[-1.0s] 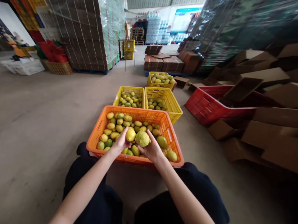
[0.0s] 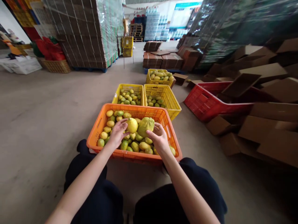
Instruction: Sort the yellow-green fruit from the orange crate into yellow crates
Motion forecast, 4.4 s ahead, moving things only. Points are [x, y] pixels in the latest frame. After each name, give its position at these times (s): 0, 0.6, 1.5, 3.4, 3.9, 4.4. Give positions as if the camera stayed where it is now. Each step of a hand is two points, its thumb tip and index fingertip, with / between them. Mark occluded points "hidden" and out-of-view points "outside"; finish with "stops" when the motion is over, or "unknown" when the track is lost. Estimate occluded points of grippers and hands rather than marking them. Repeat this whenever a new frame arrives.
large ridged green fruit: [146, 127] [141, 133] [145, 136] [140, 149] hidden hidden
left hand: [128, 124]/[127, 121] [134, 126]/[134, 125] [126, 123]/[134, 123] unknown
right hand: [146, 131]/[152, 125] [138, 132]/[139, 126] [149, 125]/[141, 125] [140, 135]/[134, 139] unknown

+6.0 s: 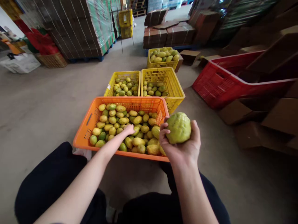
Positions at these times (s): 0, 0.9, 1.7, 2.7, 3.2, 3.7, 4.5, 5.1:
bumpy green fruit: [178, 128] [144, 128] [118, 141] [116, 132] [112, 126] [103, 125] [93, 135] [102, 133]
pale yellow-green fruit: hidden [116, 119] [105, 138] [103, 130] [104, 133] [98, 138] [109, 136] [111, 135]
left hand: [139, 130]/[136, 130] [113, 113]/[120, 113] [101, 125]/[110, 131] [98, 119]/[106, 120] [97, 121]/[106, 120] unknown
right hand: [191, 117]/[175, 115] [149, 118]/[145, 119] [122, 127]/[120, 134] [114, 124]/[116, 123] [109, 125]/[115, 117] [93, 149]/[97, 128] [105, 141]/[109, 128] [104, 144]/[114, 129]

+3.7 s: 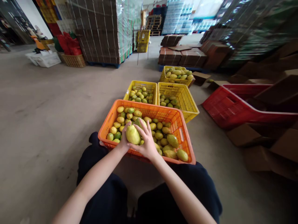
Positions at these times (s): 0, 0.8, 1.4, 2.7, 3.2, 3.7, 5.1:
bumpy green fruit: [138, 124] [132, 131] [131, 131] [125, 135] [123, 134] [127, 131] [140, 127]
pale yellow-green fruit: [133, 135] [145, 134] [144, 134] [148, 136] [144, 136] [149, 133] [157, 132]
right hand: [127, 144]/[132, 126] [140, 138]/[148, 127] [138, 141]/[147, 130] [151, 127]/[148, 129] [147, 129]/[143, 129] [152, 125]/[145, 125] [162, 125]/[158, 122]

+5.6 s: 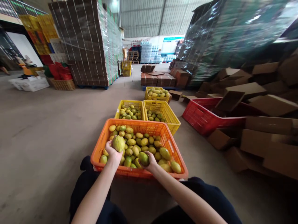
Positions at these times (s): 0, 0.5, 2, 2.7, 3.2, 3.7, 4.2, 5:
large bumpy yellow-green fruit: [164, 153] [164, 153] [164, 153] [142, 146] [165, 150] [186, 152] [171, 149] [148, 150]
left hand: [112, 139]/[114, 134] [108, 140]/[109, 134] [157, 140]/[160, 141] [149, 148]/[145, 144] [151, 141]/[150, 143] unknown
right hand: [142, 145]/[144, 148] [129, 126]/[130, 126] [129, 213]/[127, 194] [143, 168]/[143, 156] [172, 139]/[167, 142] [195, 140]/[183, 141] [174, 138]/[171, 140] [143, 145]/[144, 143]

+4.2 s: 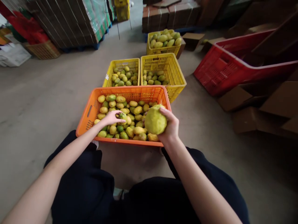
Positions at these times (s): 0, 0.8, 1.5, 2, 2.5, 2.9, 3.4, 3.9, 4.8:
large bumpy yellow-green fruit: [156, 120] [124, 124] [119, 119] [131, 113] [132, 114] [131, 114] [125, 107] [123, 108] [124, 117]
small ridged green fruit: [122, 117] [107, 121] [107, 115] [103, 113] [105, 115] [109, 115] [103, 108] [106, 109] [110, 113]
left hand: [125, 122]/[123, 115] [105, 109]/[108, 113] [103, 107]/[107, 105] [100, 107]/[103, 106] [101, 108]/[107, 106] [104, 110]/[114, 109] [111, 111]/[101, 102] [112, 114]/[107, 102] [113, 112]/[112, 108]
right hand: [159, 108]/[156, 110] [115, 120]/[121, 116] [112, 116]/[118, 110] [134, 100]/[131, 104] [137, 105]/[132, 106] [135, 108]/[130, 110] [117, 113]/[131, 100] [117, 117]/[125, 101] [125, 107]/[124, 108]

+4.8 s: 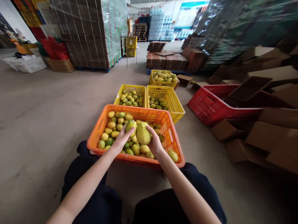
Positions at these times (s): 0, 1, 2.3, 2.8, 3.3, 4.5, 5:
large bumpy yellow-green fruit: [143, 133] [145, 131] [139, 126] [134, 126] [135, 122] [140, 129] [160, 126]
small ridged green fruit: [131, 128] [120, 125] [113, 128] [117, 124] [118, 121] [114, 124] [130, 179]
left hand: [135, 127]/[133, 124] [118, 120]/[126, 122] [110, 125]/[116, 124] [124, 129]/[114, 121] [114, 121]/[115, 119] [110, 120]/[116, 117] [137, 172]/[137, 173]
right hand: [145, 125]/[143, 126] [147, 125]/[141, 125] [144, 120]/[135, 122] [127, 132]/[136, 120] [139, 127]/[140, 120] [143, 121]/[136, 121] [165, 118]/[159, 117]

